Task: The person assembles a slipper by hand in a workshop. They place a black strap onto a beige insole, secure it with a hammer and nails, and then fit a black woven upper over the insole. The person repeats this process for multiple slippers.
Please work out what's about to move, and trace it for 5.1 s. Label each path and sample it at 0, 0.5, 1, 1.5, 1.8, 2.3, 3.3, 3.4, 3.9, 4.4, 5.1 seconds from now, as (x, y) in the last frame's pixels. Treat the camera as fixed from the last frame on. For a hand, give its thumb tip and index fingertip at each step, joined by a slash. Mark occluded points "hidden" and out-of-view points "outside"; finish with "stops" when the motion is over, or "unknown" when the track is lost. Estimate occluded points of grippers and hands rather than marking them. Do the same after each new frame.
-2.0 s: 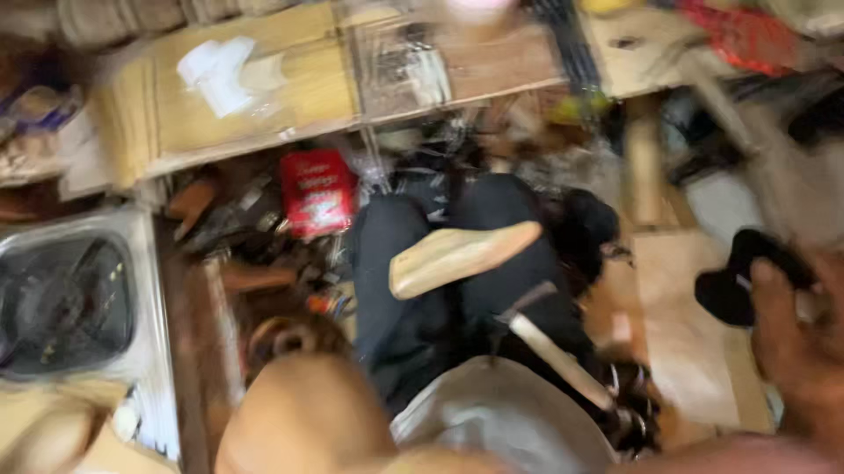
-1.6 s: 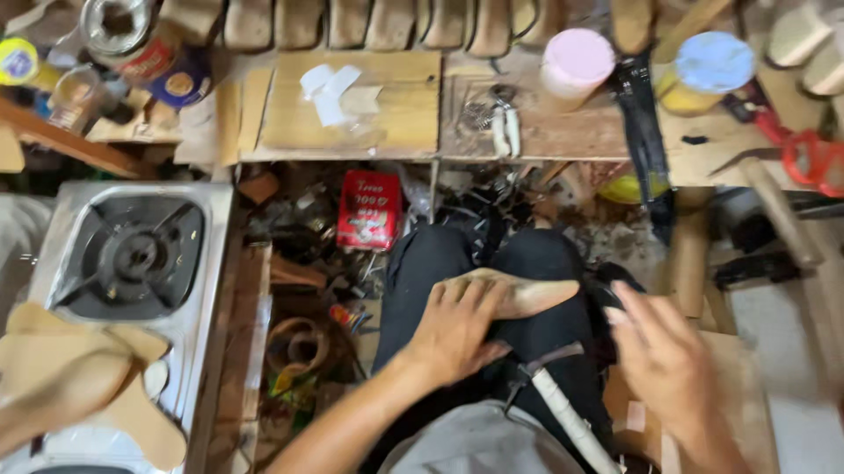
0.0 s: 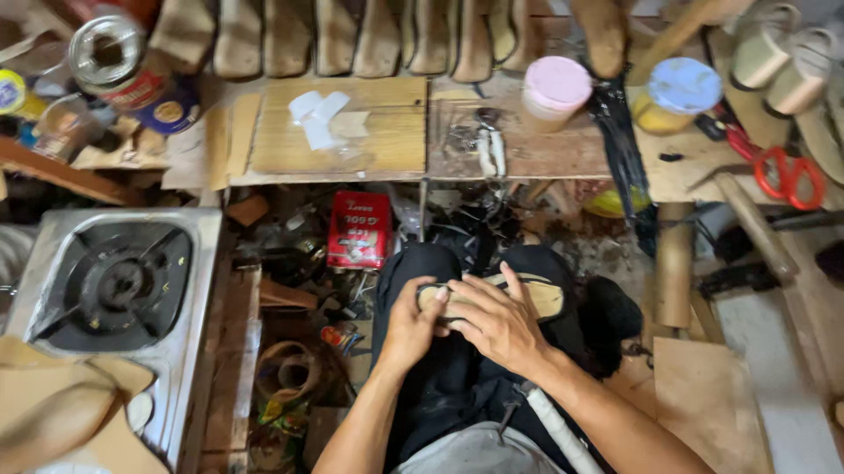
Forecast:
pale wooden shoe last: (496, 286) (457, 308) (476, 290) (468, 281) (484, 282) (480, 279) (485, 272) (489, 271) (501, 273) (500, 271) (490, 281)
beige insole with black trim: (498, 299) (478, 326) (490, 303) (474, 282) (483, 286) (474, 281) (479, 272) (480, 269) (505, 267) (501, 265) (483, 274)
left hand: (444, 293)/(438, 281) (409, 320)/(412, 300) (435, 297)/(429, 284) (442, 271)/(434, 260) (437, 275)/(430, 264) (429, 270)/(423, 261) (434, 259)/(428, 250) (435, 259)/(429, 251) (431, 267)/(427, 255) (427, 268)/(424, 252) (427, 274)/(423, 258)
right hand: (459, 330)/(455, 306) (549, 324)/(552, 292) (541, 304)/(555, 276) (495, 305)/(497, 277) (487, 219)/(492, 208) (439, 124)/(439, 121) (445, 129)/(448, 131) (430, 186)/(432, 186) (411, 263)/(419, 260) (407, 260)/(416, 256) (404, 272)/(403, 261)

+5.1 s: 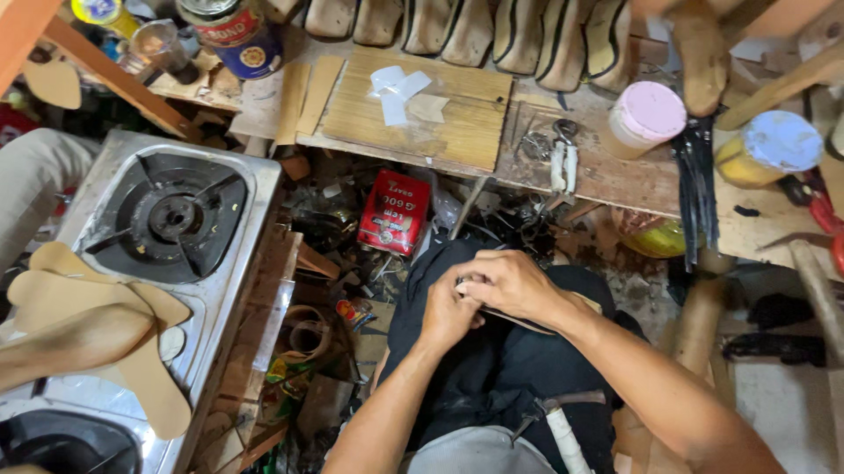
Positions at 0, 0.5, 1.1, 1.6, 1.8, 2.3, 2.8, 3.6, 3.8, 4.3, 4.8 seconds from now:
pale wooden shoe last: (530, 307) (531, 293) (532, 306) (540, 312) (522, 311) (544, 308) (529, 302) (558, 398) (561, 394) (517, 363) (495, 351)
beige insole with black trim: (541, 305) (533, 301) (533, 312) (545, 320) (522, 315) (548, 313) (530, 313) (558, 395) (561, 392) (521, 364) (499, 352)
hammer with white-wrapped handle: (564, 435) (572, 433) (560, 446) (552, 375) (578, 369) (515, 342) (593, 448) (607, 435) (612, 431) (627, 417) (627, 417)
left hand: (481, 290)/(479, 273) (492, 277)/(481, 264) (492, 291)/(480, 276) (496, 295)/(486, 280) (491, 296)/(482, 279) (487, 293)/(484, 271) (483, 294)/(477, 279) (564, 381)/(561, 334) (571, 375)/(569, 337) (518, 326)/(521, 309) (491, 303)/(496, 291)
right hand: (464, 286)/(464, 273) (568, 460)/(564, 396) outside/(555, 412) (543, 398)/(556, 349) (544, 372)/(559, 324) (515, 354)/(521, 315) outside/(578, 455) (571, 390)/(589, 347) (567, 390)/(588, 346) (578, 311)/(577, 290) (557, 157)/(556, 154)

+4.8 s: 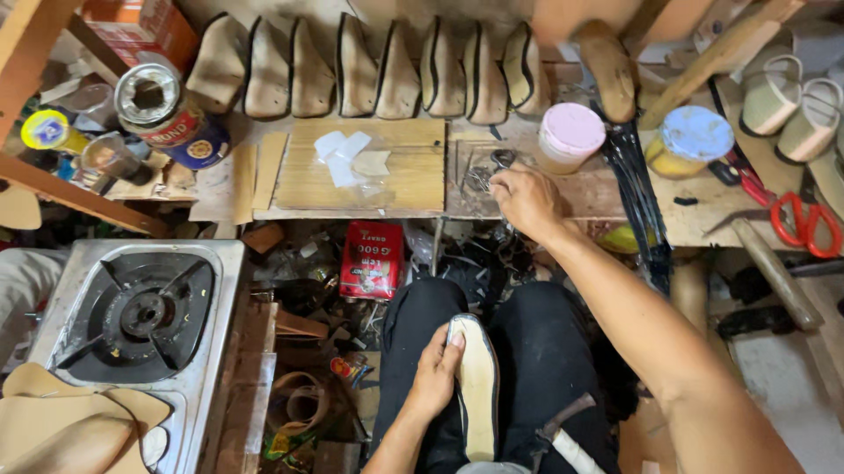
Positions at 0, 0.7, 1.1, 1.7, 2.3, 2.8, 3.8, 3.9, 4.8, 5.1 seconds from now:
pale wooden shoe last: (473, 387) (475, 375) (481, 371) (493, 384) (523, 411) (514, 408) (513, 401) (513, 400) (513, 382) (497, 353)
beige insole with black trim: (477, 387) (479, 375) (483, 371) (497, 383) (528, 412) (519, 409) (518, 402) (519, 400) (525, 387) (522, 379)
hammer with white-wrapped handle: (571, 448) (571, 448) (571, 448) (571, 448) (571, 448) (571, 448) (622, 439) (617, 435) (598, 472) outside
left hand: (459, 338)/(465, 324) (462, 333)/(468, 320) (467, 331)/(474, 320) (491, 331)/(494, 321) (552, 365)/(550, 347) (534, 370)/(540, 363) (527, 365)/(532, 361) (530, 364)/(532, 359) (543, 371)/(539, 319) (545, 401)/(557, 351)
right hand: (492, 185)/(491, 182) (483, 159)/(484, 159) (473, 167)/(476, 173) (525, 257)/(520, 254) (562, 366)/(554, 367) (541, 363)/(545, 362) (612, 431)/(592, 434) (602, 431)/(590, 412) outside/(601, 450) (616, 451)/(613, 421)

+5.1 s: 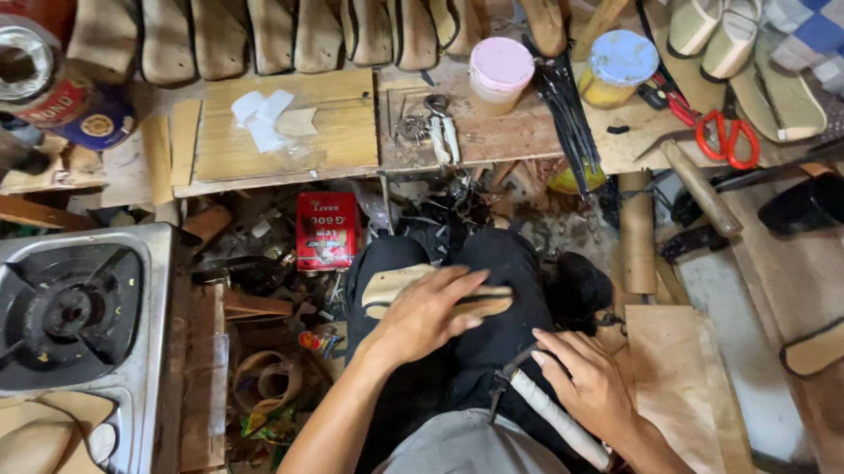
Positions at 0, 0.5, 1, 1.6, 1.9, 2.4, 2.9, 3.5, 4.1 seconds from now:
pale wooden shoe last: (429, 287) (436, 278) (449, 279) (481, 220) (506, 129) outside (497, 14) stops
beige insole with black trim: (455, 308) (447, 300) (447, 292) (473, 217) (499, 126) outside (483, 8) stops
hammer with white-wrapped handle: (543, 402) (539, 380) stops
tan wooden shoe last: (545, 25) (545, 25) (545, 25) (545, 25) (545, 25) (545, 25) outside outside (520, 19)
left hand: (474, 323)/(481, 275) (372, 298)/(375, 279) (386, 281)/(384, 262) (432, 278)/(429, 259) (429, 265)/(425, 236) (416, 235)/(413, 227) (407, 216)/(407, 214) (414, 200)/(413, 202) (426, 246)/(413, 218)
right hand: (544, 360)/(541, 333) (501, 353)/(496, 332) (480, 342)/(478, 320) (449, 266)/(489, 212) (515, 142)/(525, 102) outside outside outside (547, 52)/(550, 34)

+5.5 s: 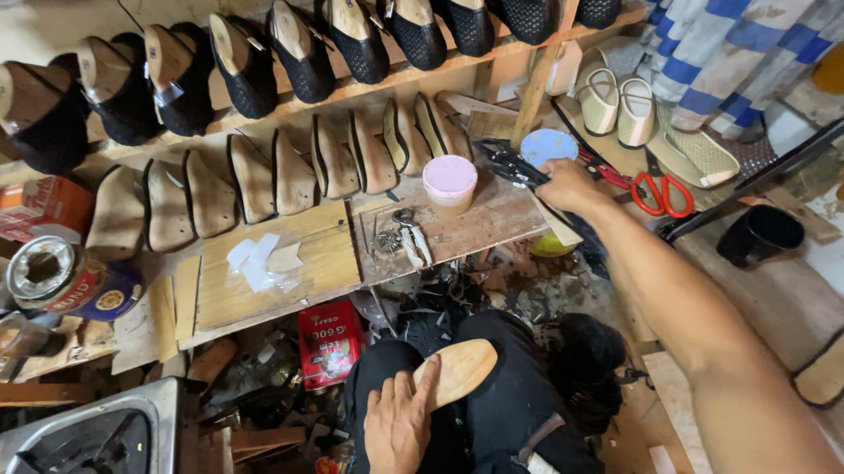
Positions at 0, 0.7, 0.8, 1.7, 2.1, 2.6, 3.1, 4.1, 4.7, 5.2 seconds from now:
tan wooden shoe last: (446, 377) (449, 373) (450, 371) (471, 383) (424, 384) (432, 377) (433, 379) (425, 400) (441, 369) (443, 365)
beige insole with black trim: (823, 374) (823, 374) (823, 374) (632, 312) (504, 365) (443, 373) (442, 372) (424, 422) (444, 381) (446, 366)
bundle of black strips: (541, 182) (543, 207) stops
left hand: (416, 401)/(431, 354) (424, 405)/(437, 350) (425, 408)/(438, 349) (444, 400)/(464, 357) (406, 417)/(383, 375) (405, 413)/(380, 371) (405, 415)/(376, 371) (360, 443)/(368, 415) (388, 403)/(387, 387) (407, 381)/(396, 365)
right hand: (535, 192)/(533, 179) (604, 282)/(606, 258) (678, 308)/(683, 279) (627, 358)/(641, 351) (476, 407)/(455, 388) (424, 404)/(405, 383) (426, 398)/(408, 381) (472, 420)/(471, 366) (498, 366)/(495, 333) (442, 386)/(435, 366)

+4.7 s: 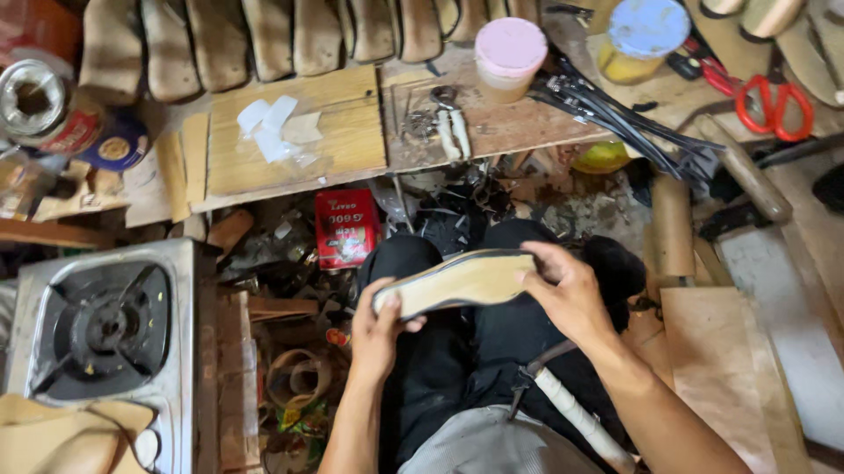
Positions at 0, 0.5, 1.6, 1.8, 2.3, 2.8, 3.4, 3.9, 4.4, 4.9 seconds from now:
hammer with white-wrapped handle: (564, 402) (564, 402) (564, 402) (564, 402) (564, 402) (564, 402) (564, 402) (564, 402) (550, 382) (486, 324)
tan wooden shoe last: (455, 273) (458, 269) (449, 262) (453, 270) (455, 275) (431, 271) (434, 273) (443, 272) (449, 277) (462, 279)
beige insole with black trim: (456, 284) (456, 269) (442, 266) (443, 263) (447, 266) (428, 261) (432, 265) (438, 266) (438, 269) (455, 275)
left hand: (395, 296)/(395, 281) (416, 278)/(407, 261) (405, 268)/(396, 256) (406, 266)/(399, 253) (409, 269)/(401, 255) (403, 266)/(395, 253) (404, 269)/(396, 255) (407, 272)/(397, 256) (405, 269)/(393, 257) (416, 275)/(405, 261)
right hand: (518, 279)/(521, 244) (453, 289)/(450, 268) (405, 86)/(410, 84) (410, 107)/(415, 109) (424, 107)/(423, 111) (400, 253)/(405, 249) (403, 254)/(404, 253) (399, 262)/(401, 258) (547, 413)/(533, 342) (496, 347)/(490, 309)

